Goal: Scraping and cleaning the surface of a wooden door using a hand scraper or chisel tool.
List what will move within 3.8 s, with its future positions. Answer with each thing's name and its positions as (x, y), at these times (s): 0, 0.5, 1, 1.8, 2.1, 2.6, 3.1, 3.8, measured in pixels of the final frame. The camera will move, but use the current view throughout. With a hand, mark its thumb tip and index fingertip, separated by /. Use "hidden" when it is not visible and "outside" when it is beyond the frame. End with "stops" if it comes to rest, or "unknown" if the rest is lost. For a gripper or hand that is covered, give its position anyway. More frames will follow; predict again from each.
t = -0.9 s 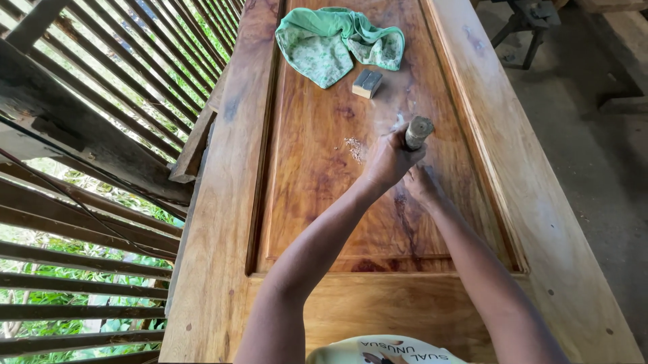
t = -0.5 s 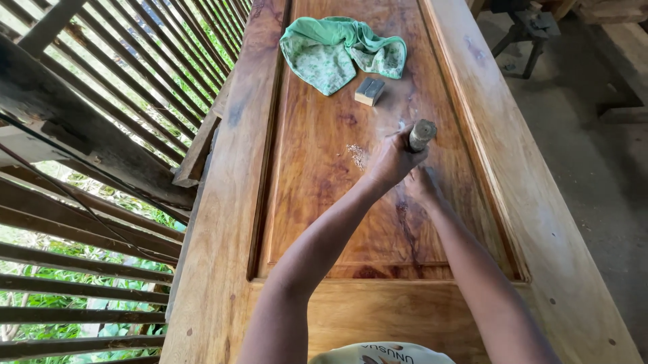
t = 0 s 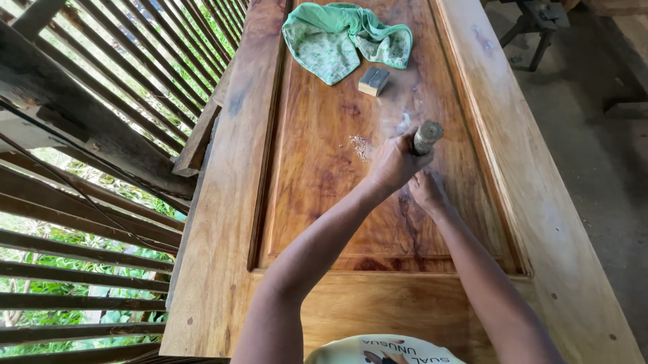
wooden-handled scraper chisel: (422, 145) (420, 139) (421, 137) (420, 139) (417, 133) (423, 142) (429, 155) (419, 128)
left hand: (437, 155)/(422, 142) (435, 150)/(423, 132) (439, 148)/(424, 137) (435, 149)/(421, 140) (432, 144)/(418, 130) (435, 153)/(423, 140) (441, 162)/(426, 150) (436, 141)/(421, 132)

